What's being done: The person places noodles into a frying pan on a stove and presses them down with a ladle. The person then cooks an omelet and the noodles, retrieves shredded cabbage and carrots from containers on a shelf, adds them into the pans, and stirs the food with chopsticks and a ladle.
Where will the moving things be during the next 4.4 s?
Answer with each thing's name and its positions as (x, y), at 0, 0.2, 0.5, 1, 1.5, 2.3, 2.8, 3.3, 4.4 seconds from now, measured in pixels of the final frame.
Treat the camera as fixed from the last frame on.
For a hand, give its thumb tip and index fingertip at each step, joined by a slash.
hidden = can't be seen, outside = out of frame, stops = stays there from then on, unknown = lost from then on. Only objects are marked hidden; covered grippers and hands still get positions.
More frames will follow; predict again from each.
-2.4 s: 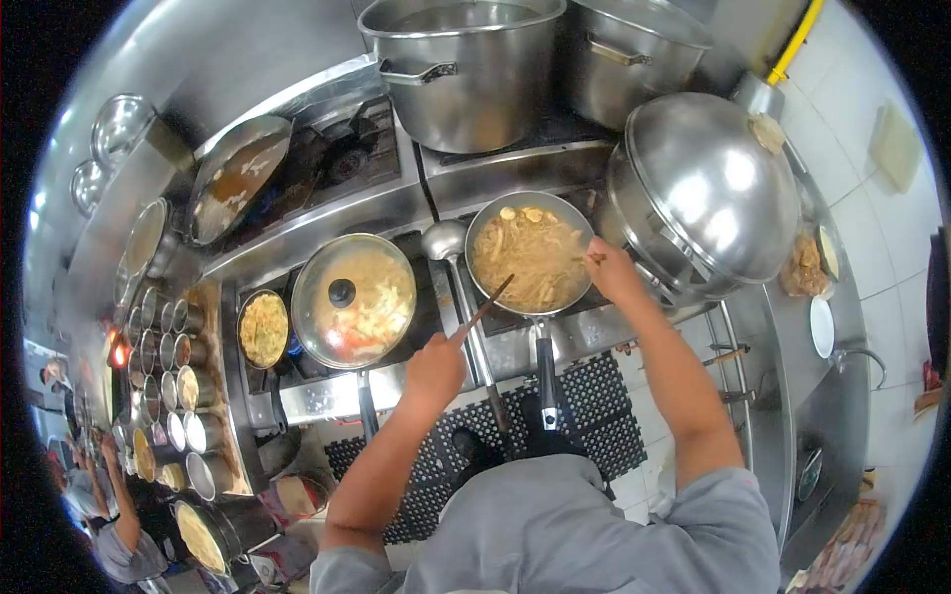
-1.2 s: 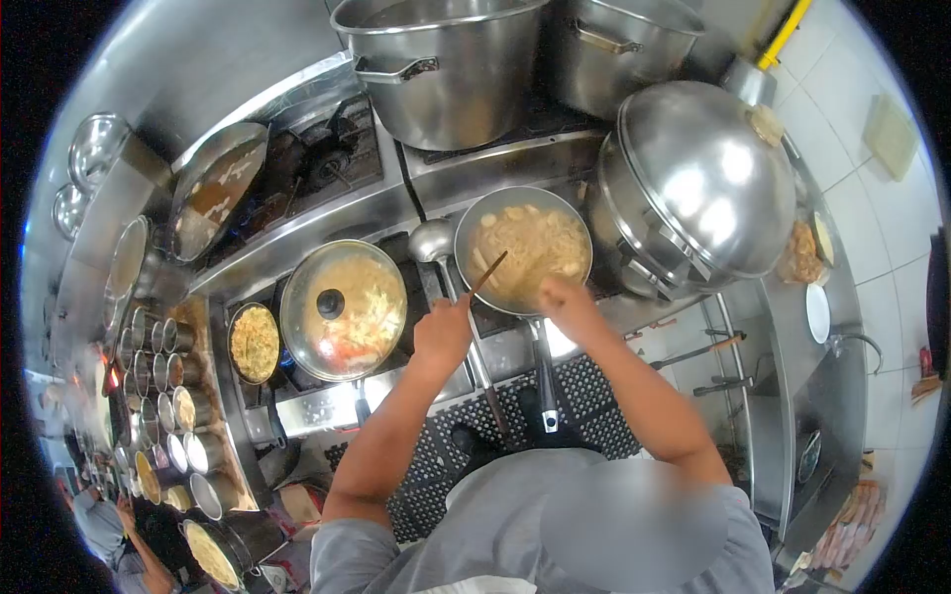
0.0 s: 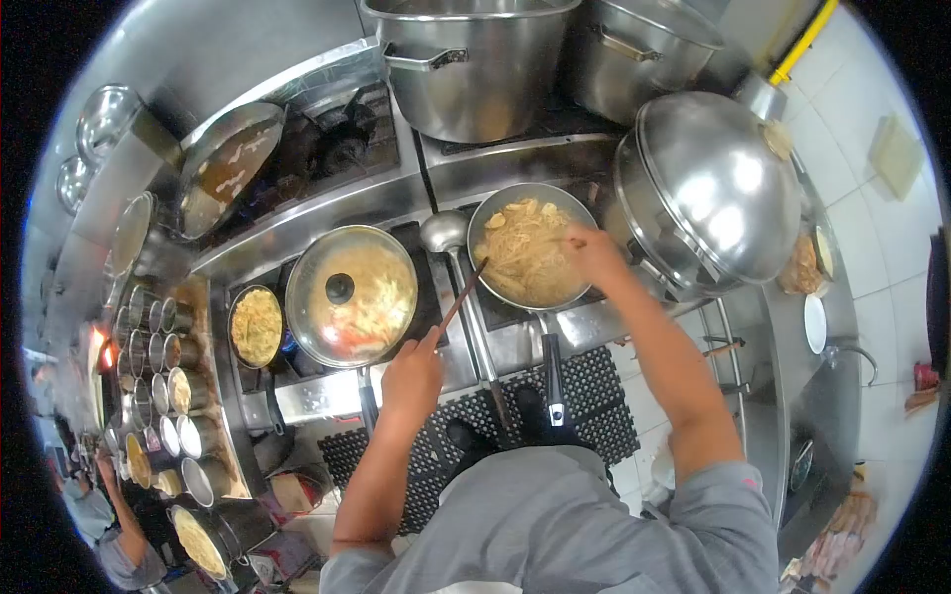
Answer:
long wooden chopstick with dark tip: (459, 301) (455, 328) (431, 361) (410, 386) (410, 398) (398, 471) (464, 484) (448, 427) outside
long wooden chopstick: (554, 241) (537, 289) (550, 254) (511, 248) (560, 267) (557, 303) (469, 420) (455, 423) outside
left hand: (432, 356)/(432, 326) (427, 385)/(427, 358) (408, 413)/(410, 386) (391, 435)/(393, 411) (387, 447)/(391, 423) (398, 521)/(390, 501) (469, 502)/(464, 489) (468, 449)/(478, 441) outside
right hand: (565, 248)/(567, 243) (561, 283)/(563, 279) (558, 260)/(559, 257) (539, 242)/(540, 240) (573, 265)/(575, 264) (573, 303)/(576, 300) (478, 453)/(471, 443) (462, 454)/(454, 435) outside

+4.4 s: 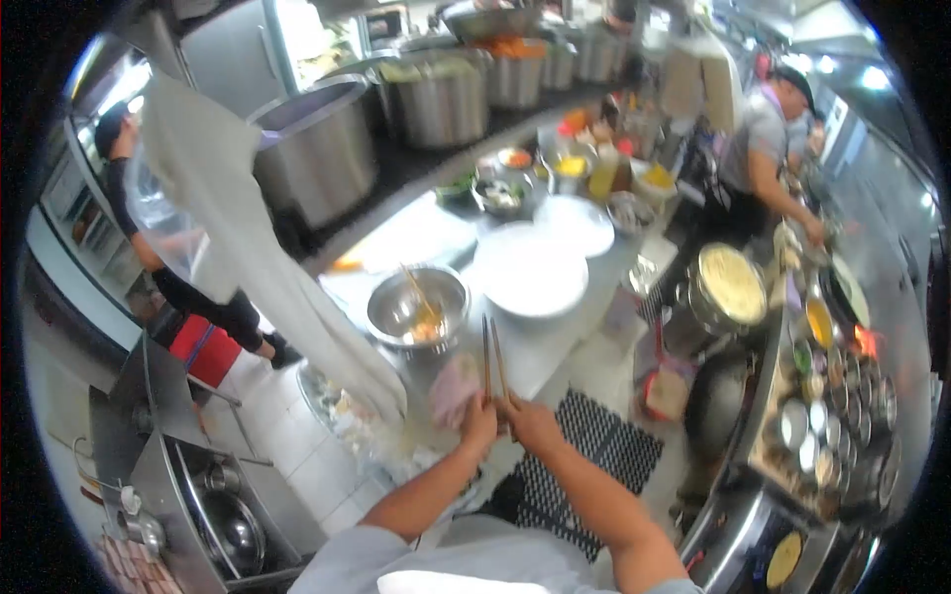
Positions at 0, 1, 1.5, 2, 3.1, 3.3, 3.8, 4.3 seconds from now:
long wooden chopstick with dark tip: (487, 371) (473, 364) (470, 364) (471, 354) stops
long wooden chopstick: (499, 368) (462, 375) stops
handful of shredded cabbage: hidden (413, 84) (414, 54) (409, 14) hidden hidden outside hidden
left hand: (493, 400)/(491, 393) (466, 424)/(463, 424) (464, 429)/(461, 424) (475, 412)/(474, 400) (721, 592)/outside outside (592, 575)/(585, 574) (592, 562)/(586, 558)
right hand: (515, 419)/(503, 394) (419, 93)/(396, 79) (424, 63)/(422, 35) (407, 28)/(418, 0) unknown

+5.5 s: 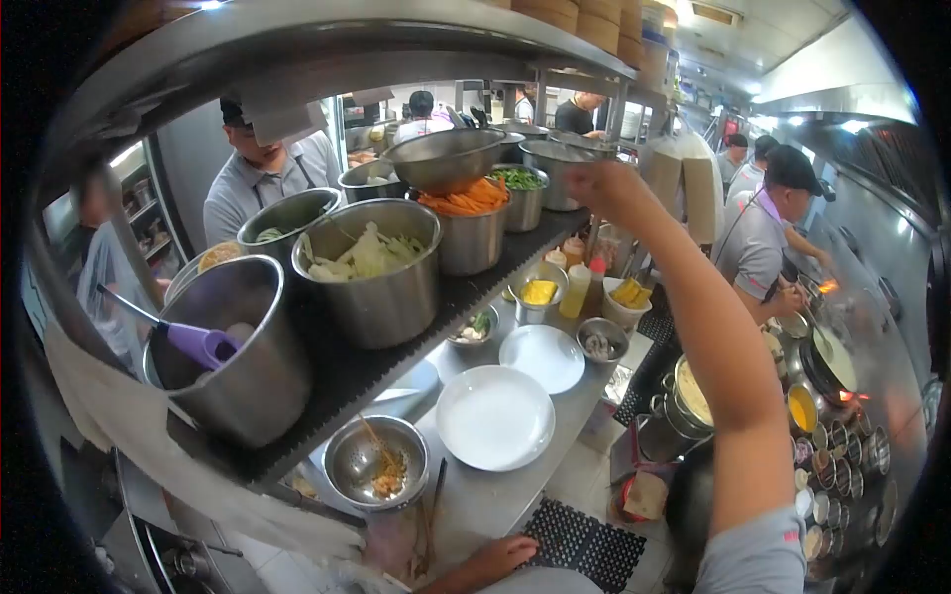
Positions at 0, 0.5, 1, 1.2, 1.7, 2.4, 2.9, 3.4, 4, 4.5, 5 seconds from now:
shallow steel bowl: (443, 157) (449, 160) (447, 162) (431, 157) (492, 276) (497, 469) (482, 432) (613, 438) hidden hidden hidden
handful of carrot sticks: (464, 196) (464, 196) (464, 196) (464, 196) (464, 196) (443, 189) (476, 164) (607, 411) hidden hidden hidden
left hand: (534, 547)/(536, 544) (476, 547)/(474, 535) (471, 534)/(472, 519) (475, 517)/(476, 504) (476, 391)/(498, 352) (469, 475)/(470, 461) (441, 431)/(458, 427) (576, 415)/(591, 425) unknown
right hand: (576, 192)/(570, 177) (505, 152)/(512, 143) (428, 156)/(434, 147) (437, 155)/(443, 142) (601, 325)/(596, 307) (444, 208)/(446, 174) (446, 159)/(462, 135) (602, 421)/(616, 398) unknown

